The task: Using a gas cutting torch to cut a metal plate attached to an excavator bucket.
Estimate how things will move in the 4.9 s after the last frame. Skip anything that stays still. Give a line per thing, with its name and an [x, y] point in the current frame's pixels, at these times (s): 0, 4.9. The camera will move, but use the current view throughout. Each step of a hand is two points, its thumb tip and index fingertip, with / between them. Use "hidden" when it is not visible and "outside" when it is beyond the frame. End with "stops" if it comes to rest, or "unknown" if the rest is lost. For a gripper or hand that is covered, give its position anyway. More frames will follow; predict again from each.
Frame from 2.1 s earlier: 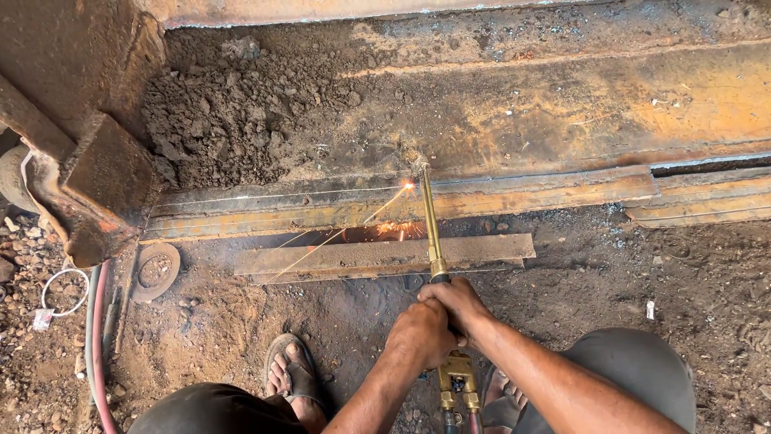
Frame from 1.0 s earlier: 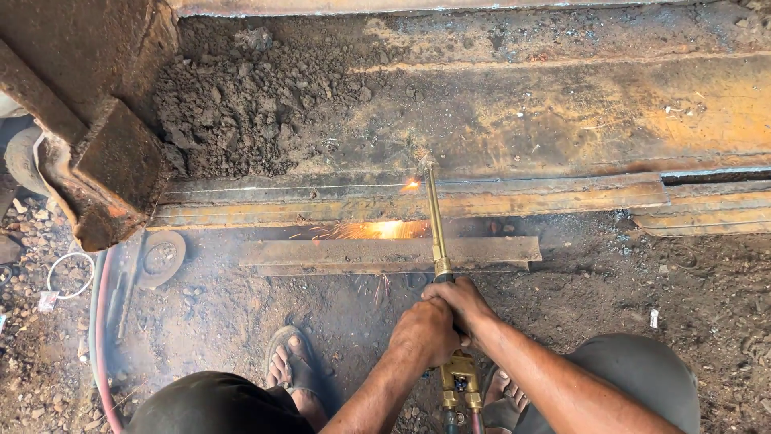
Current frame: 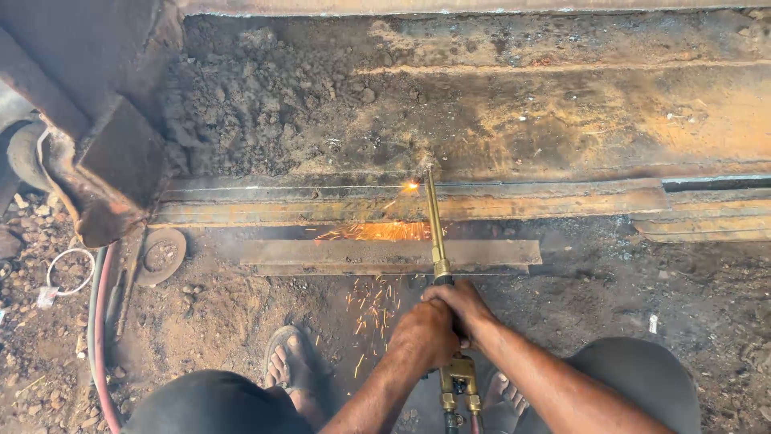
brass gas cutting torch: [443, 272] [360, 239]
left hand: [459, 347]/[435, 319] outside
right hand: [426, 295]/[426, 303] [328, 258]/[338, 252]

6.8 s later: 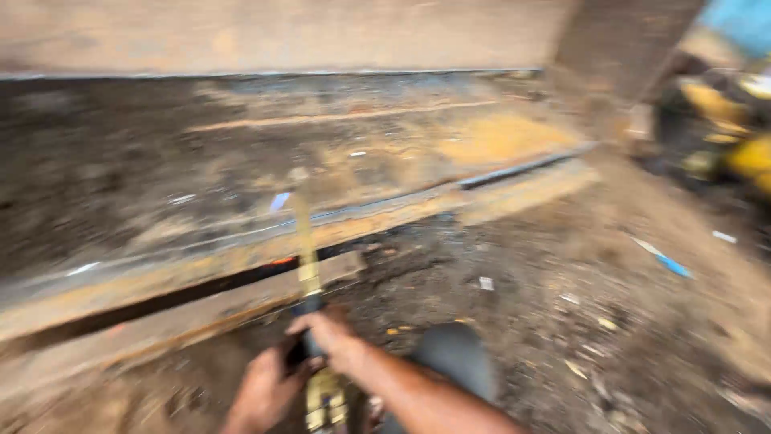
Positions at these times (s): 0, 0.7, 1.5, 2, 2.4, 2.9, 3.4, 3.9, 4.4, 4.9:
brass gas cutting torch: [312, 292] [314, 305] stops
left hand: [320, 364]/[311, 346] [323, 371]/[318, 369] [332, 375]/[321, 372] stops
right hand: [296, 325]/[301, 326] [306, 339]/[314, 340] stops

